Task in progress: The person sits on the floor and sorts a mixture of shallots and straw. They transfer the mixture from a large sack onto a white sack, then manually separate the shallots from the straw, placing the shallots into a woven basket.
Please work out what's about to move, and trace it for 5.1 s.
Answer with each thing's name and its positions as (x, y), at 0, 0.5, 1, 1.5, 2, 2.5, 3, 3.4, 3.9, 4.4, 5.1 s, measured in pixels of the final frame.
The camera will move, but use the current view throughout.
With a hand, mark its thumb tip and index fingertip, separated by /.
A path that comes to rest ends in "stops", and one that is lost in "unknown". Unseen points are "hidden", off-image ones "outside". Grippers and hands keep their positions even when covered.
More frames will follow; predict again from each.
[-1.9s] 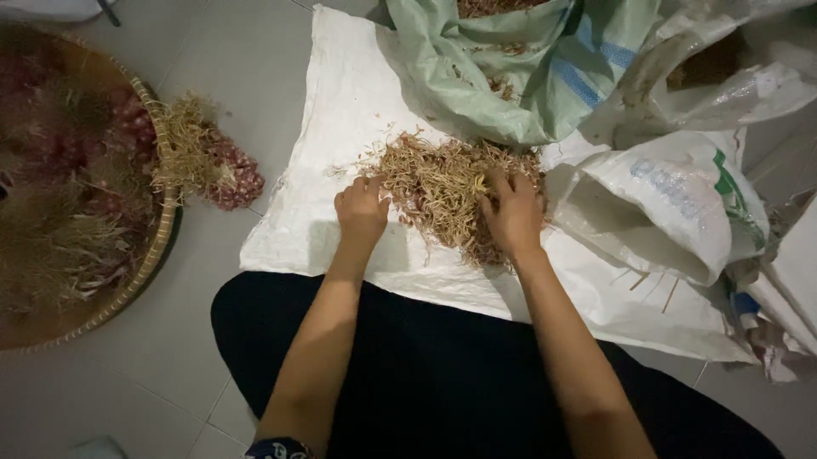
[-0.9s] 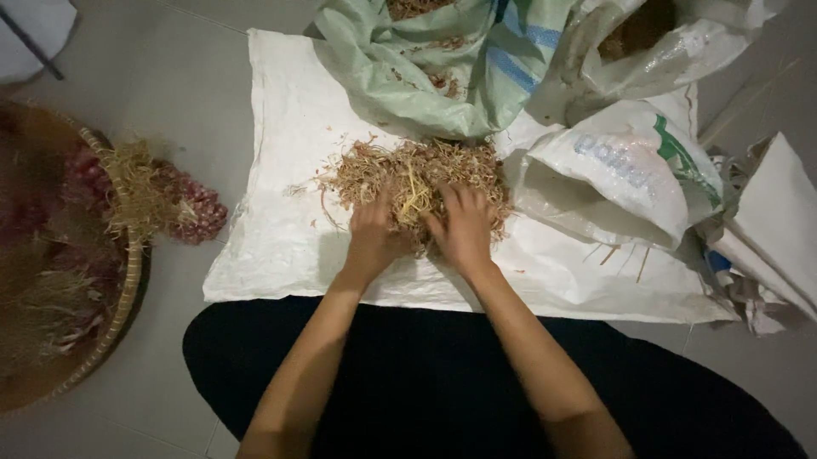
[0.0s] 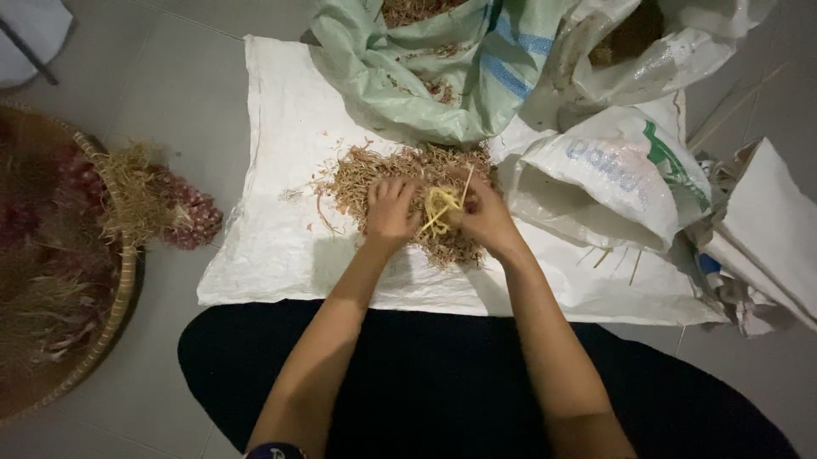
white sack with green and orange print: (648, 48) (648, 48) (648, 48) (648, 48) outside outside (204, 47) (252, 112) (267, 122) stops
knot of yellow straw: (442, 208) (468, 227) (483, 208) (471, 203) (462, 198) (453, 194) stops
left hand: (417, 214)/(422, 183) (402, 207)/(413, 184) (425, 242)/(406, 154) (487, 191)/(478, 123) (550, 163)/(539, 96) (477, 132)/(398, 52) (184, 151)/(48, 99) (277, 195)/(201, 178) (407, 262)/(393, 192) (375, 239)/(390, 217) (412, 298)/(409, 238)
right hand: (450, 220)/(449, 171) (476, 228)/(464, 204) (491, 216)/(483, 179) (674, 53)/(756, 70) outside unknown

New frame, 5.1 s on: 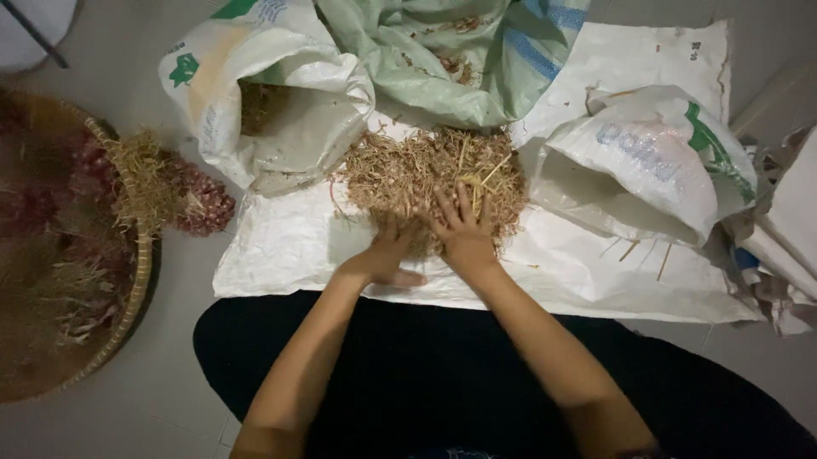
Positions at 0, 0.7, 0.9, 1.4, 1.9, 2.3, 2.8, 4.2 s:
left hand: (422, 285)/(419, 222) (407, 260)/(404, 243) (413, 251)/(404, 237) (400, 245)/(395, 224) (402, 249)/(398, 238) (404, 244)/(398, 235) (396, 204)/(401, 189) (393, 182)/(411, 186)
right hand: (446, 241)/(416, 209) (444, 267)/(431, 228) (449, 231)/(438, 211) (428, 230)/(428, 203) (412, 218)/(415, 210) (466, 189)/(464, 174) (451, 202)/(442, 192) (422, 215)/(419, 209)

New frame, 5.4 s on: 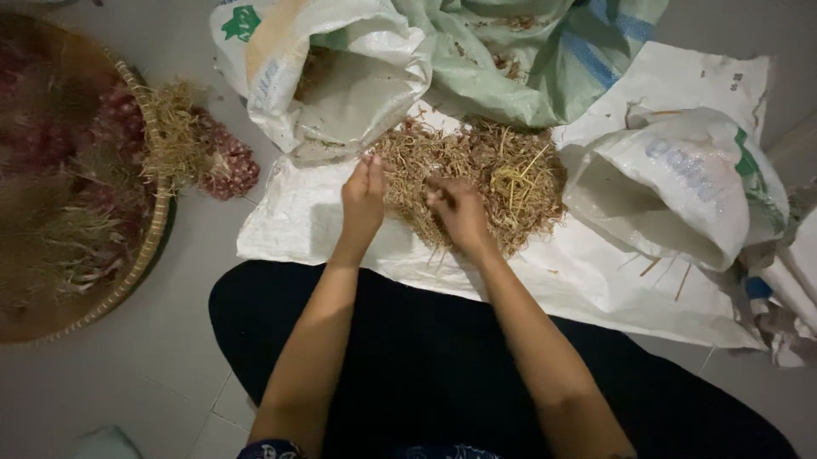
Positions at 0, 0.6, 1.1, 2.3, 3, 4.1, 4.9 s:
small red shallot with dry stalk: (371, 157) (452, 193) (462, 196) (475, 170) (489, 129) (458, 239) hidden
left hand: (379, 163)/(393, 168) (450, 200)/(454, 210) (454, 204)/(461, 210) (466, 177)/(471, 186) (492, 116)/(494, 133) (464, 257)/(455, 259) (611, 166)/(583, 145)
right hand: (432, 206)/(427, 188) (461, 196)/(462, 191) (473, 187)/(470, 178) (501, 159)/(496, 157) (523, 92)/(518, 82) (562, 264)/(558, 244) (565, 220)/(560, 209)

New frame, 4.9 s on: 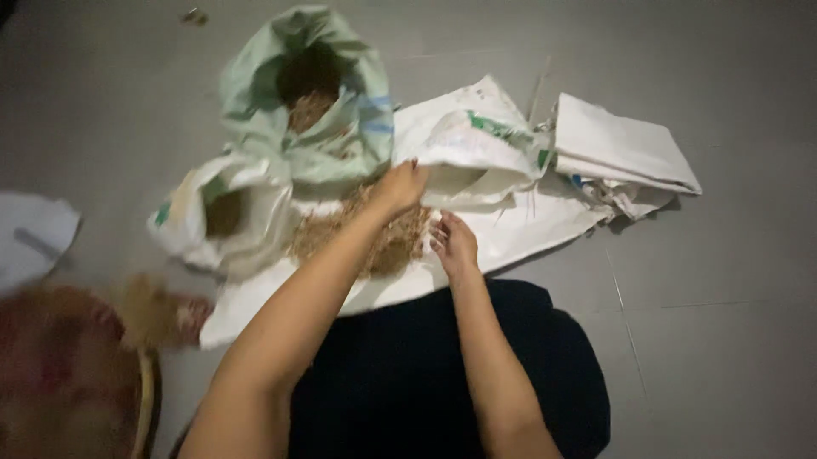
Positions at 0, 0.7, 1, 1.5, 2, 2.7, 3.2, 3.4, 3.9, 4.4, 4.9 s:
small red shallot with dry stalk: hidden hidden (401, 167) (375, 189) (363, 214) (354, 217) (366, 227) (371, 224) (371, 229) (374, 226) (371, 234)
left hand: (425, 168)/(414, 170) (420, 189)/(420, 186) (397, 174)/(401, 182) (375, 195)/(388, 197) (365, 216)/(376, 218) (353, 219)/(363, 225) (361, 229)/(368, 233) (365, 229)/(367, 234) (366, 233)/(367, 240) (370, 233)/(376, 241) (368, 237)/(372, 246)
right hand: (447, 218)/(443, 214) (479, 214)/(485, 206) (452, 178)/(453, 169) (389, 234)/(391, 227) (373, 270)/(374, 263) (376, 230)/(381, 216) (376, 223)/(375, 221) (379, 219)/(377, 216) (379, 226)/(383, 208) (385, 228)/(384, 223) (375, 235)/(375, 230)

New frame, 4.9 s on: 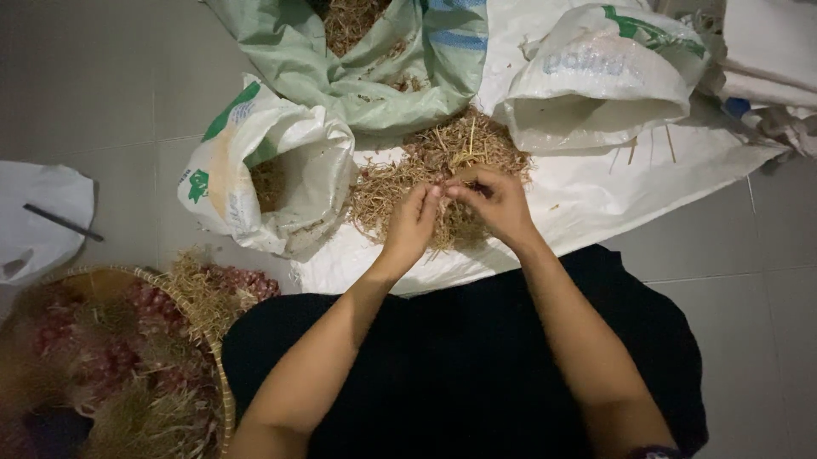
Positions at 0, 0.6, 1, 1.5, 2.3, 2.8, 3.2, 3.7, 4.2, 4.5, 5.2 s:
small red shallot with dry stalk: (440, 186) (422, 169) (383, 151) (353, 143) (290, 128) (352, 135) (390, 146) (386, 152) (433, 181) (443, 187) (453, 190)
left hand: (437, 190)/(439, 199) (419, 175)/(429, 178) (382, 157)/(391, 158) (399, 177)/(399, 176) (295, 140)/(316, 133) (352, 151)/(368, 145) (390, 157)/(405, 156) (385, 160)/(396, 165) (428, 182)/(435, 188) (440, 193)/(439, 199) (449, 198)/(457, 213)
right hand: (450, 191)/(448, 183) (426, 212)/(423, 204) (453, 224)/(450, 218) (445, 198)/(441, 192) (343, 208)/(341, 177) (437, 250)/(429, 239) (445, 207)/(440, 201) (443, 205)/(452, 191) (447, 189)/(446, 180) (454, 186)/(450, 178) (466, 183)/(458, 180)

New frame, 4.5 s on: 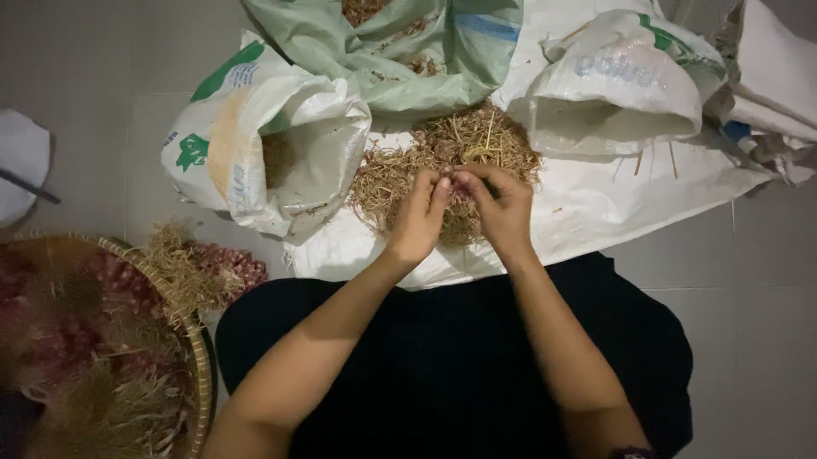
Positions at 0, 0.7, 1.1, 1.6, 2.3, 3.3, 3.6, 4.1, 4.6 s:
small red shallot with dry stalk: (451, 177) (460, 181) (456, 176) (447, 173) (415, 144) (355, 132) (374, 140) (431, 171) (433, 170)
left hand: (447, 184)/(444, 189) (456, 188)/(461, 205) (453, 190)/(456, 199) (442, 184)/(453, 180) (418, 160)/(430, 153) (358, 141)/(372, 144) (380, 144)/(392, 145) (438, 177)/(445, 194) (438, 178)/(444, 190)
right hand: (463, 177)/(459, 168) (474, 174)/(465, 171) (464, 184)/(461, 168) (460, 183)/(465, 174) (425, 180)/(433, 158) (420, 220)/(420, 213) (421, 209)/(424, 199) (450, 184)/(452, 172) (461, 180)/(461, 162)

